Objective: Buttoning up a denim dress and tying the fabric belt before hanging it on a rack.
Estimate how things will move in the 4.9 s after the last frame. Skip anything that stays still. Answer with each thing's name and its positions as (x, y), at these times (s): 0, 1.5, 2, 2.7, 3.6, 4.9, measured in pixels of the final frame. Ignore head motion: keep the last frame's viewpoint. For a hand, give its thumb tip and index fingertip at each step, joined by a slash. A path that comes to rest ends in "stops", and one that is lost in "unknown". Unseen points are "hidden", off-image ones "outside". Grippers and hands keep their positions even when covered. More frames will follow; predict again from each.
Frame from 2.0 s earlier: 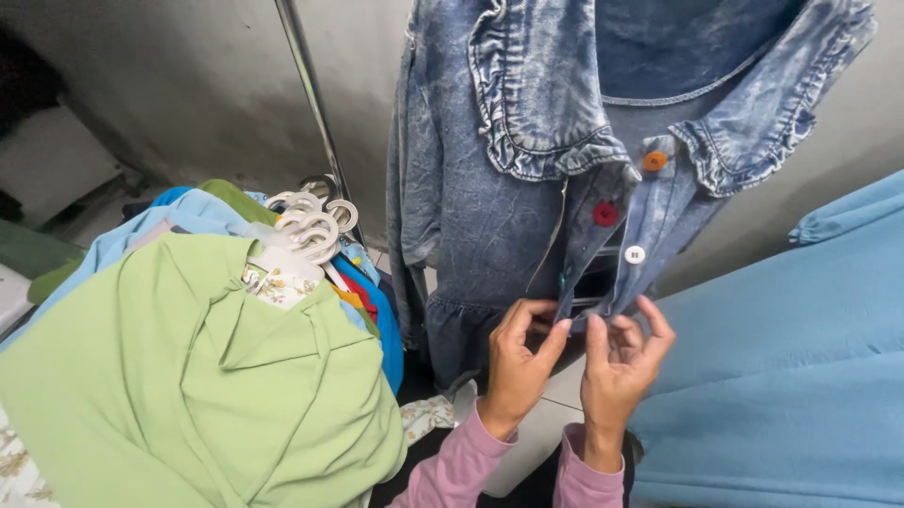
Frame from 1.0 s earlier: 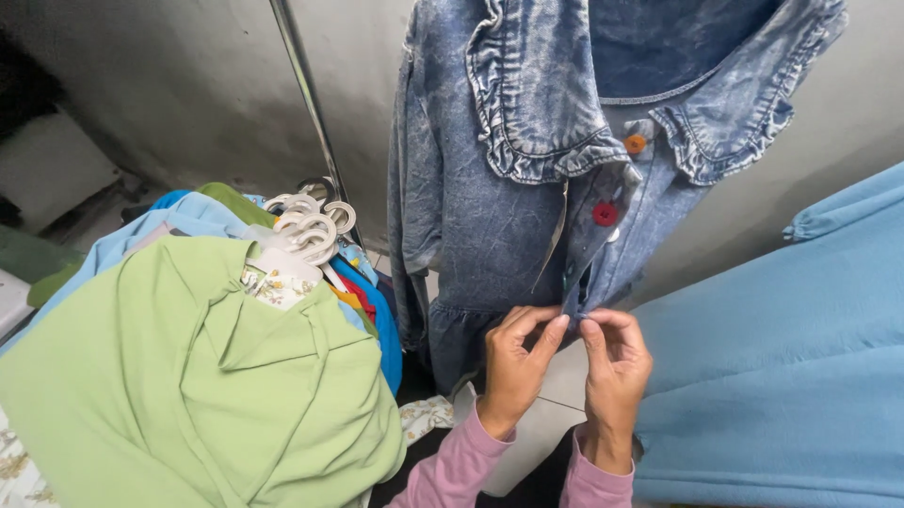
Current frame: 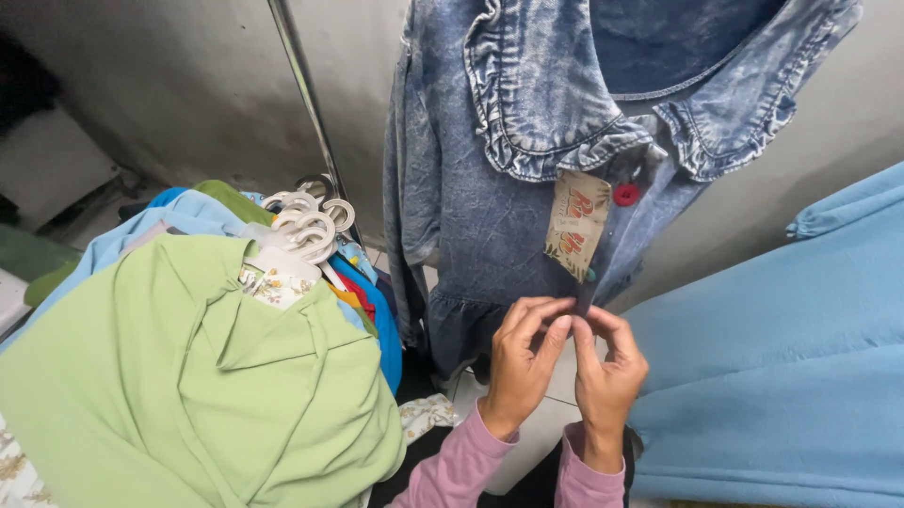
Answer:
left hand: (566, 320)/(569, 300) (575, 317)/(563, 304) (562, 256)/(559, 257) (557, 259)/(562, 278) (594, 257)/(586, 257) (601, 249)/(597, 242)
right hand: (577, 321)/(585, 307) (580, 327)/(579, 317) (568, 317)/(573, 311) (587, 233)/(607, 199) (646, 228)/(657, 217) (617, 245)/(625, 242)

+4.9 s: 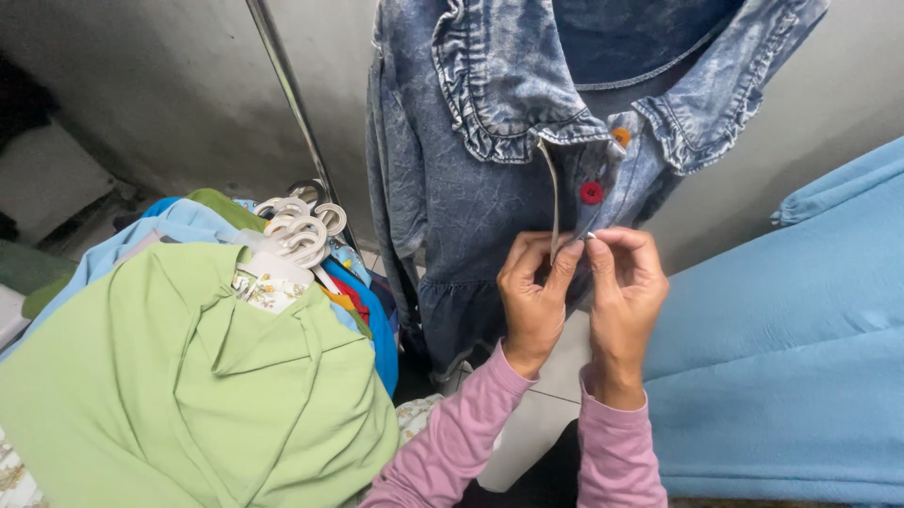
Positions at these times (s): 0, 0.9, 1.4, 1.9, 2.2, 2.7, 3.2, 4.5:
left hand: (576, 245)/(572, 239) (559, 246)/(579, 229) (569, 245)/(576, 229) (571, 240)/(570, 228) (575, 239)/(572, 231) (574, 236)/(569, 232) (570, 234)/(567, 230) (562, 234)/(549, 221)
right hand: (592, 241)/(600, 238) (601, 238)/(605, 225) (579, 244)/(598, 217) (587, 244)/(596, 228) (588, 243)/(596, 226) (590, 242)/(597, 226) (590, 239)/(596, 231) (607, 230)/(611, 228)

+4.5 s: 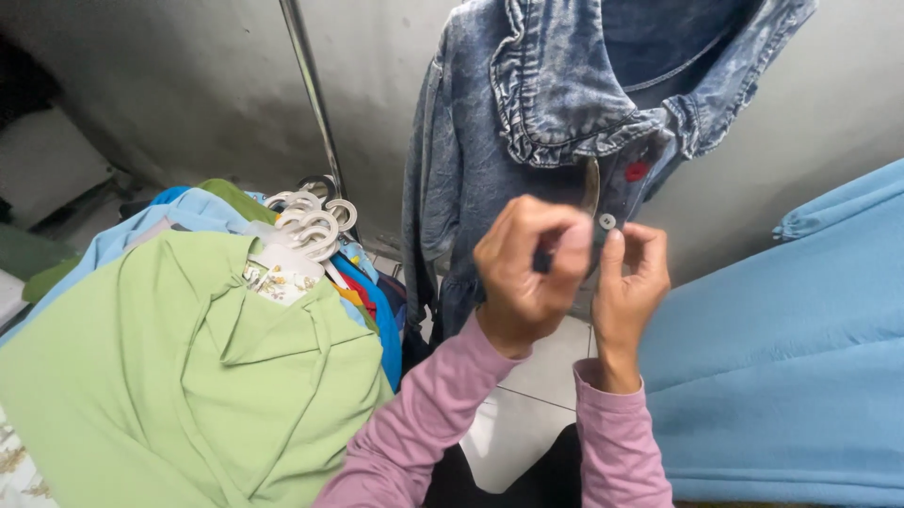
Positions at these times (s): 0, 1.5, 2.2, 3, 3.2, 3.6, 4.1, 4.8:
blue denim dress with ruffled collar and waist ties: (572, 162) (554, 136) (588, 145) (590, 136) (596, 136) (584, 133) stops
left hand: (586, 231)/(573, 219) (621, 160)/(611, 145) (646, 148)/(641, 122) (641, 145)/(646, 128) (649, 150)/(652, 133) (644, 140)/(643, 133) (653, 139)/(640, 131) (653, 141)/(640, 131)
right hand: (616, 234)/(620, 232) (655, 115)/(667, 118) (663, 137)/(674, 134) (665, 140)/(673, 141) (673, 137)/(680, 134) (671, 139)/(680, 134) (661, 154)/(677, 127) (652, 146)/(672, 129)

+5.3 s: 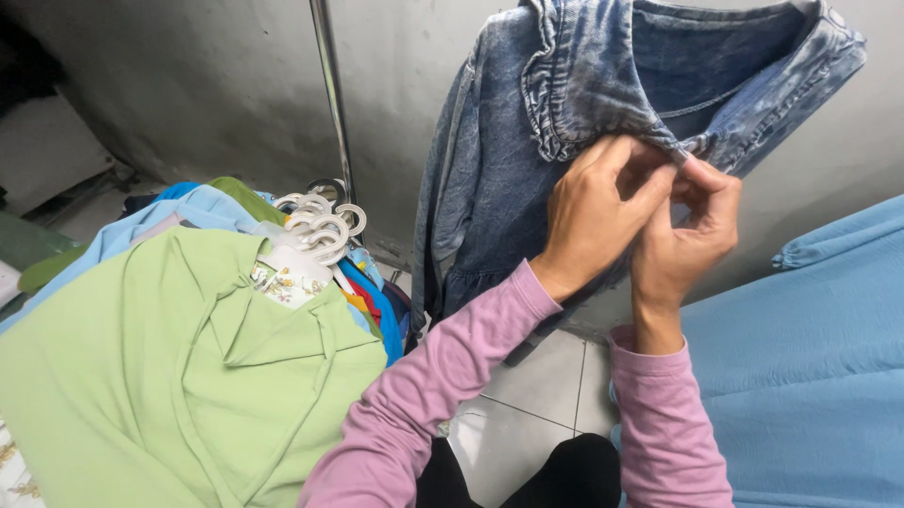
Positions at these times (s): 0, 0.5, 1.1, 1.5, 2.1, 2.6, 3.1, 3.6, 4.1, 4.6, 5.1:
blue denim dress with ruffled collar and waist ties: (600, 158) (603, 158) (604, 158) (605, 158) (606, 157) (603, 159) (608, 159) (621, 163) (618, 166) (597, 174) (607, 181)
left hand: (671, 170)/(654, 160) (670, 175)/(654, 163) (660, 172)/(657, 160) (662, 177)/(661, 160) (671, 181)/(666, 161) (666, 165)/(655, 156) (663, 157)/(650, 157) (655, 158)/(652, 156) (673, 151)/(670, 127) (591, 35)/(569, 14) (608, 64)/(600, 59)
right hand: (663, 170)/(681, 165) (661, 172)/(683, 160) (679, 178)/(683, 165) (688, 173)/(691, 177) (693, 172)/(698, 178) (693, 171)/(696, 175) (670, 177)/(680, 167) (671, 178)/(668, 166) (683, 177)/(683, 175) (736, 194)/(777, 169) (569, 183)/(630, 112)

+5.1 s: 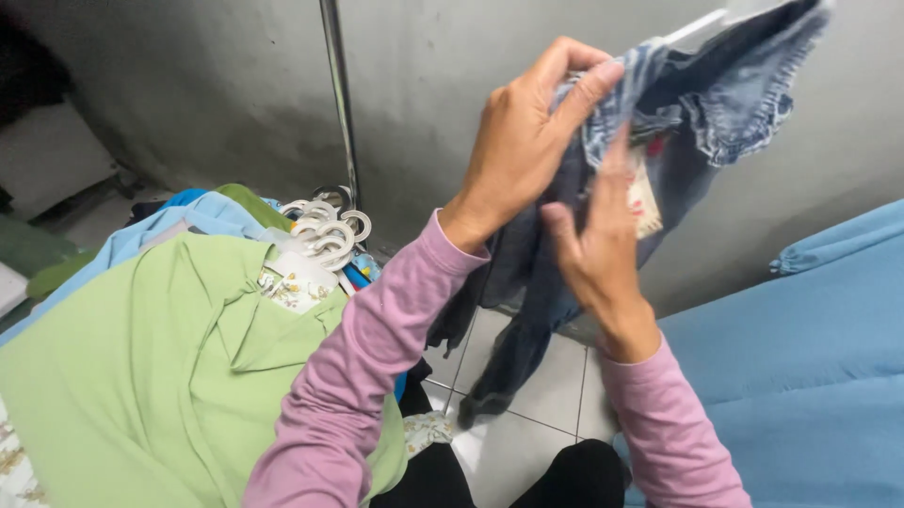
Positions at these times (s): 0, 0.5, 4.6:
blue denim dress with ruffled collar and waist ties: (614, 190) (585, 195) (795, 294)
left hand: (615, 79)/(607, 74) (581, 68)/(584, 73) (681, 386)/(659, 375)
right hand: (577, 193)/(636, 124) (644, 170)/(641, 143) outside

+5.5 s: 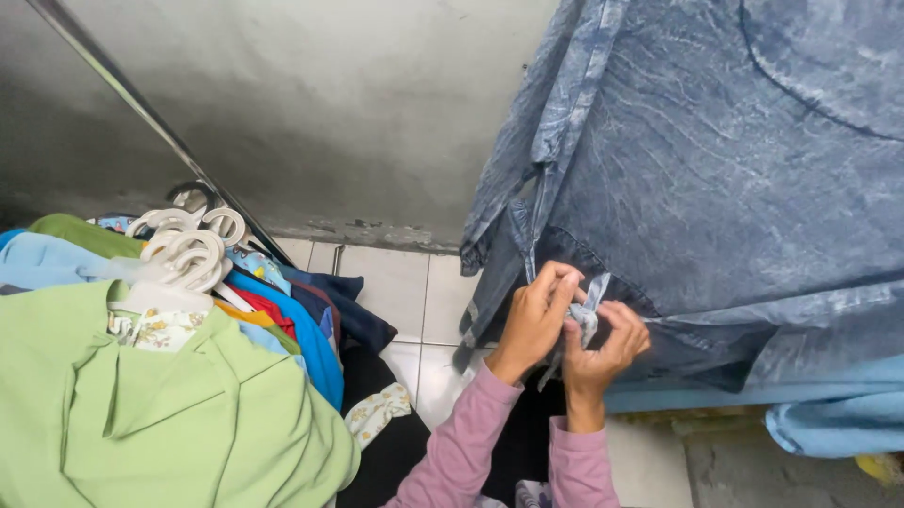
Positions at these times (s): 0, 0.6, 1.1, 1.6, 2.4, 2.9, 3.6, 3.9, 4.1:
blue denim dress with ruffled collar and waist ties: (692, 198) (708, 204) (695, 198) (678, 199) (676, 190) (703, 203) (716, 215) (712, 205) (697, 207)
left hand: (573, 279)/(578, 280) (551, 265)/(584, 288) (523, 254)/(531, 270) (491, 252)/(500, 272) (451, 258)/(479, 270) (537, 349)/(529, 367) (421, 284)/(440, 285) (527, 260)/(550, 267) (551, 230)/(581, 237)
right hand: (571, 314)/(602, 307) (594, 314)/(590, 322) (642, 417)/(601, 406) (618, 303)/(630, 286) (649, 319)/(683, 316) (584, 306)/(573, 314) (670, 310)/(650, 314) (636, 305)/(616, 307) (605, 312)/(592, 318)

